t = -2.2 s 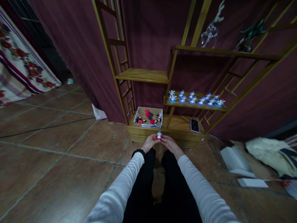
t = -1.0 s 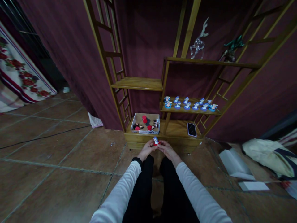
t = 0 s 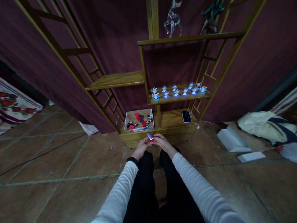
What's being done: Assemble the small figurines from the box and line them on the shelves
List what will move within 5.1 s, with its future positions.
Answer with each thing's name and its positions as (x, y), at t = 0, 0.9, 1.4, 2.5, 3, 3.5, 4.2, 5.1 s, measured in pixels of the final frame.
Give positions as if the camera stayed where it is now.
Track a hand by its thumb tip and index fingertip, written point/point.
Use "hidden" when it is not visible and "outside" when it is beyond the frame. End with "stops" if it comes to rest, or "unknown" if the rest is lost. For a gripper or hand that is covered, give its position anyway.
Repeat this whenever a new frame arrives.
right hand: (154, 138)/(154, 136) (154, 141)/(154, 138) (153, 141)/(153, 138) (154, 143)/(154, 139) (155, 145)/(154, 139) (156, 145)/(154, 138) (154, 141)/(153, 138) (153, 142)/(153, 138)

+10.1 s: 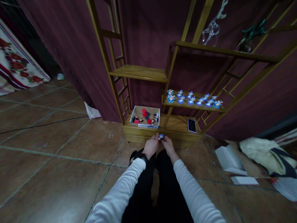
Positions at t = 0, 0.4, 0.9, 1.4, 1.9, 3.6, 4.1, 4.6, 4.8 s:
blue and white figurine with red base: (161, 137) (162, 137) (163, 138) (159, 137) (158, 137) (197, 94) (196, 97) stops
left hand: (158, 142)/(159, 135) (157, 143)/(160, 135) (157, 144)/(161, 137) (158, 142)/(160, 138) (160, 142)/(159, 138) (166, 140)/(166, 136) (154, 131)/(156, 129) (144, 123)/(146, 123) (143, 122)/(145, 121)
right hand: (161, 140)/(159, 137) (161, 141)/(161, 136) (162, 141)/(161, 137) (160, 141)/(160, 137) (160, 140)/(160, 136) (199, 96)/(196, 93) (187, 102)/(185, 101) (150, 115)/(149, 114) (148, 115)/(148, 112)

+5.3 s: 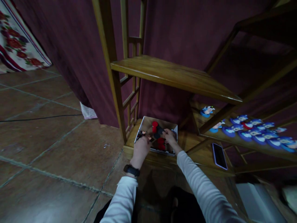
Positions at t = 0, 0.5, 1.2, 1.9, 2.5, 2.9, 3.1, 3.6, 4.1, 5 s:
dark gray round base: (157, 135) (158, 135) (146, 134) (138, 133) (137, 133) (138, 133) (139, 133) (143, 134) (153, 136) (154, 138)
black and white figurine: hidden hidden hidden (168, 136) (168, 136) (163, 135) (161, 135) (155, 135) (159, 133) (161, 136)
left hand: (148, 141)/(150, 138) (153, 139)/(154, 135) (145, 135)/(145, 133) (138, 134)/(138, 132) (137, 133)/(136, 131) (138, 133)/(137, 131) (139, 133)/(138, 132) (143, 135)/(143, 133) (153, 136)/(153, 136) (155, 138)/(156, 138)
right hand: (163, 132)/(162, 132) (160, 137)/(159, 136) (160, 129)/(158, 129) (152, 136)/(151, 136) (150, 137)/(149, 136) (146, 139)/(146, 136) (146, 140)/(145, 137) (154, 135)/(153, 131) (160, 135)/(160, 129) (159, 139)/(159, 133)

